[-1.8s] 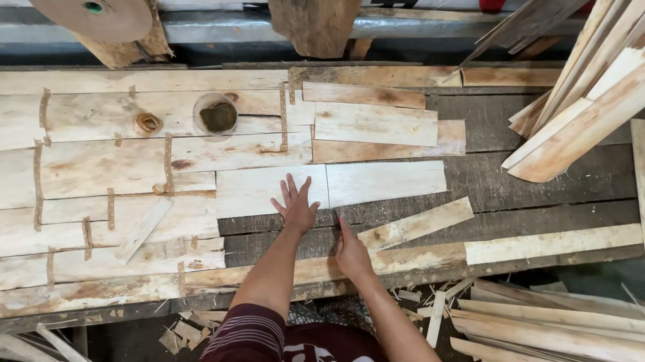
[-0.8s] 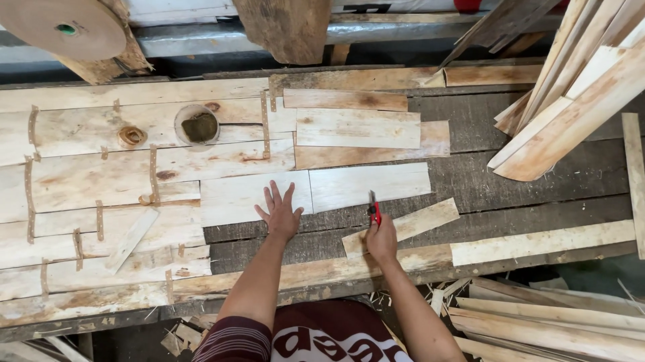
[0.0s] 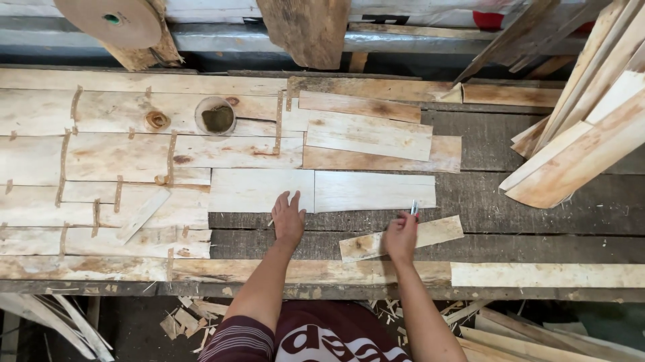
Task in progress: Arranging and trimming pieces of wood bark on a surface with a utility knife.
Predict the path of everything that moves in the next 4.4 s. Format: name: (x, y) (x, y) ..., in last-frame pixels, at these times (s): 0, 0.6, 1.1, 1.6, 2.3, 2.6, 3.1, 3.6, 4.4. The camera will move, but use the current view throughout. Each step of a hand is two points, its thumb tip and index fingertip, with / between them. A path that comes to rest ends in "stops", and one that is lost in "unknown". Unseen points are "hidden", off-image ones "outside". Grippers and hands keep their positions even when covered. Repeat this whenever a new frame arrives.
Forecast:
red utility knife: (413, 213) (409, 231) stops
long pale tapered wood sheet: (375, 191) (375, 187) (375, 190) (377, 192) (350, 209) (348, 206) (339, 202) (343, 204) (328, 177)
left hand: (304, 211)/(296, 191) (303, 215)/(296, 191) (299, 213)/(296, 193) (294, 217)/(293, 195) (285, 201)/(288, 195) (297, 211)/(299, 209) (289, 216)/(293, 209) (284, 213)/(292, 211) (310, 183)/(316, 181)
right hand: (395, 221)/(402, 212) (380, 202)/(376, 206) (381, 199)/(378, 206) (386, 200)/(386, 205) (372, 216)/(371, 217) (368, 216)/(369, 218) (356, 215)/(358, 208) (357, 217)/(358, 211) (367, 193)/(356, 201)

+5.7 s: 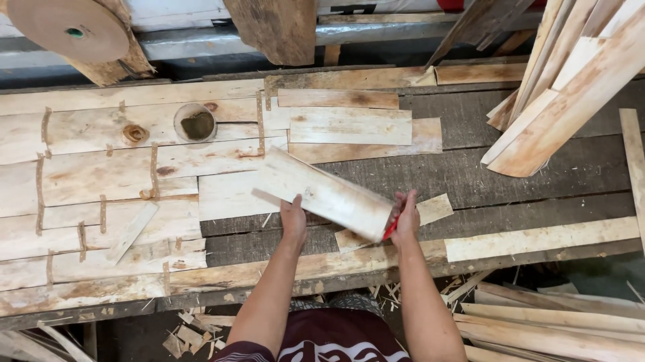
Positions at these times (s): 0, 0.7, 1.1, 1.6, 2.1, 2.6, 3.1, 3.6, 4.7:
red utility knife: (392, 223) (359, 212) (379, 223) (374, 221) (371, 215) (370, 218) (355, 197) (319, 167) (314, 166)
long pale tapered wood sheet: (329, 196) (312, 226) (349, 201) (343, 200) (336, 203) stops
left hand: (299, 196)/(294, 190) (340, 216)/(335, 213) (323, 201)/(318, 190) (324, 190)/(316, 178) (316, 201)/(306, 190) (320, 203)/(315, 193) (315, 187)/(314, 171) (314, 183)/(311, 165) (310, 161)/(310, 163)
right hand: (414, 192)/(396, 195) (356, 216)/(354, 211) (367, 223)/(369, 223) (363, 221)/(368, 221) (362, 219)/(367, 212) (358, 218)/(361, 221) (349, 192)/(352, 188) (324, 179)/(323, 160) (320, 182)/(323, 159)

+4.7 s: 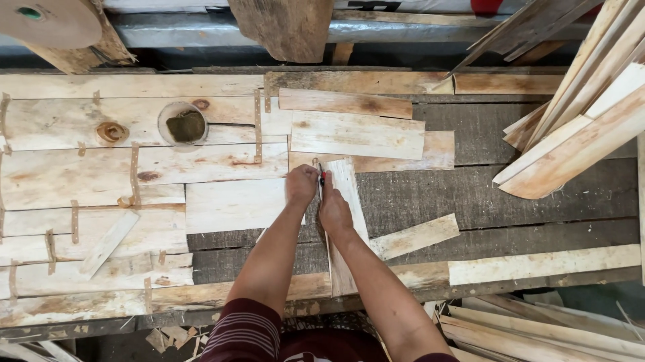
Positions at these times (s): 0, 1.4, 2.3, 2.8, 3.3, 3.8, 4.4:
red utility knife: (322, 181) (321, 186) (326, 213) (331, 191) (331, 189) (330, 194) (331, 204)
long pale tapered wood sheet: (347, 223) (347, 222) (346, 224) (349, 203) stops
left hand: (317, 172)/(316, 173) (313, 171)/(314, 173) (312, 173)/(313, 174) (316, 175)/(320, 164) (321, 186)/(326, 163) (315, 183)/(324, 163) (314, 186)/(324, 164)
right hand: (327, 198)/(332, 171) (323, 204)/(330, 178) (328, 230)/(335, 204) (334, 208)/(341, 182) (331, 204)/(339, 180) (330, 211)/(339, 184) (330, 221)/(339, 194)

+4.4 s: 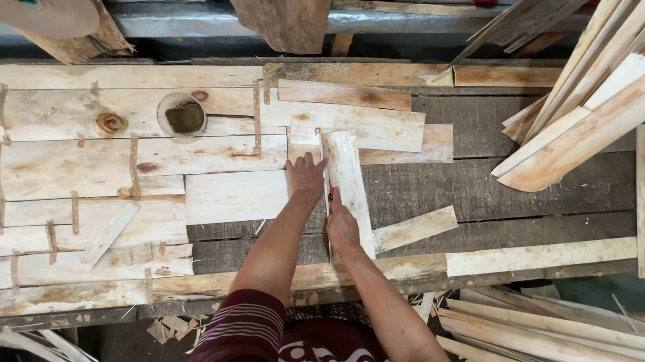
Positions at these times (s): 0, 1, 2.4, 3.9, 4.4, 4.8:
red utility knife: (332, 196) (336, 217) (335, 193) (343, 210) (338, 202) (340, 212)
long pale tapered wood sheet: (349, 195) (353, 198) (350, 165) (351, 153) (348, 146) (350, 146)
left hand: (315, 179)/(324, 157) (318, 179)/(326, 156) (327, 186)/(330, 156) (336, 187)/(337, 158) (331, 193)/(334, 163) (332, 193)/(334, 164)
right hand: (331, 213)/(340, 187) (340, 232)/(347, 208) (334, 200)/(342, 181) (344, 226)/(350, 199) (339, 219)/(345, 193) (340, 229)/(346, 202)

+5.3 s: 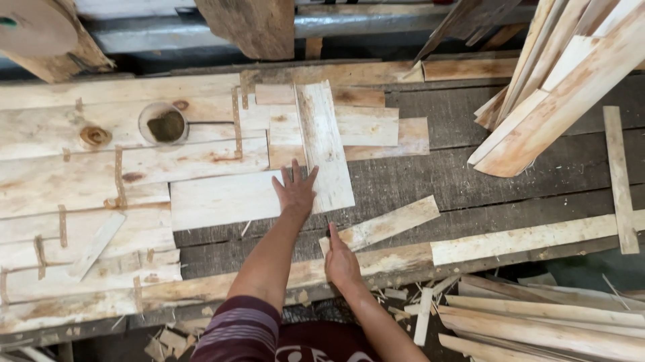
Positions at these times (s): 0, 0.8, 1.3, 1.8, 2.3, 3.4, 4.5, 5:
red utility knife: (329, 230) (357, 189) (347, 208) (320, 265) (359, 222) (374, 202) (363, 222) (364, 223)
long pale tapered wood sheet: (324, 147) (328, 152) (335, 156) (335, 156) (335, 156) (335, 164) (296, 201) (300, 194)
narrow wood offcut strip: hidden (307, 152) (322, 193) (301, 312) hidden hidden hidden hidden
left hand: (314, 193)/(315, 166) (316, 184)/(305, 182) (304, 213)/(303, 208) (307, 297)/(301, 297) (308, 242)/(306, 237) (331, 208)/(326, 203) (279, 240)/(271, 227) (264, 242)/(262, 231)
right hand: (331, 250)/(335, 222) (353, 200)/(371, 177) (346, 214)/(349, 213) (326, 278)/(331, 271) (351, 228)/(357, 227) (362, 211)/(362, 209) (348, 226)/(350, 226) (350, 223)/(351, 224)

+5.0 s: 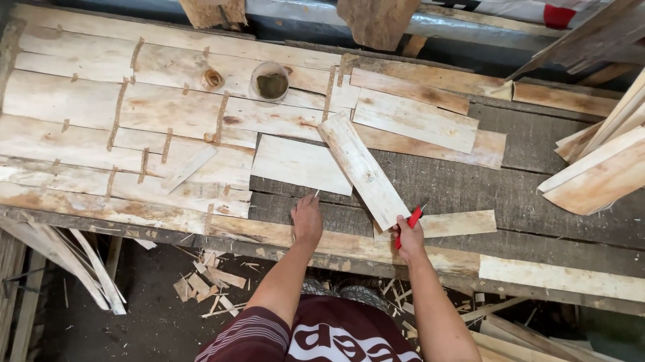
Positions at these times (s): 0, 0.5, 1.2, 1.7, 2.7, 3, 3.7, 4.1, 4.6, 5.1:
red utility knife: (412, 220) (413, 220) (360, 192) (362, 191) (334, 203) (337, 201) (353, 238) (369, 194) (362, 191) (389, 182)
long pale tapered wood sheet: (364, 171) (370, 166) (375, 167) stops
tiny wood sliver: (316, 194) (316, 194) (316, 194) (314, 196) (322, 206) (323, 206) hidden hidden hidden hidden
left hand: (316, 207)/(316, 198) (310, 199)/(314, 188) (310, 202)/(315, 190) (312, 203)/(317, 194) (318, 207)/(325, 204) (317, 206)/(322, 203) (309, 190)/(312, 184) (306, 198)/(301, 182) (310, 202)/(306, 182) (310, 204)/(307, 183)
right hand: (398, 216)/(398, 217) (399, 216)/(399, 216) (350, 196)/(352, 189) (352, 194)/(356, 188) (334, 210)/(338, 203) (334, 207)/(338, 203) (345, 239)/(343, 245) (359, 198)/(361, 193) (355, 194)/(360, 196) (367, 193)/(396, 187)

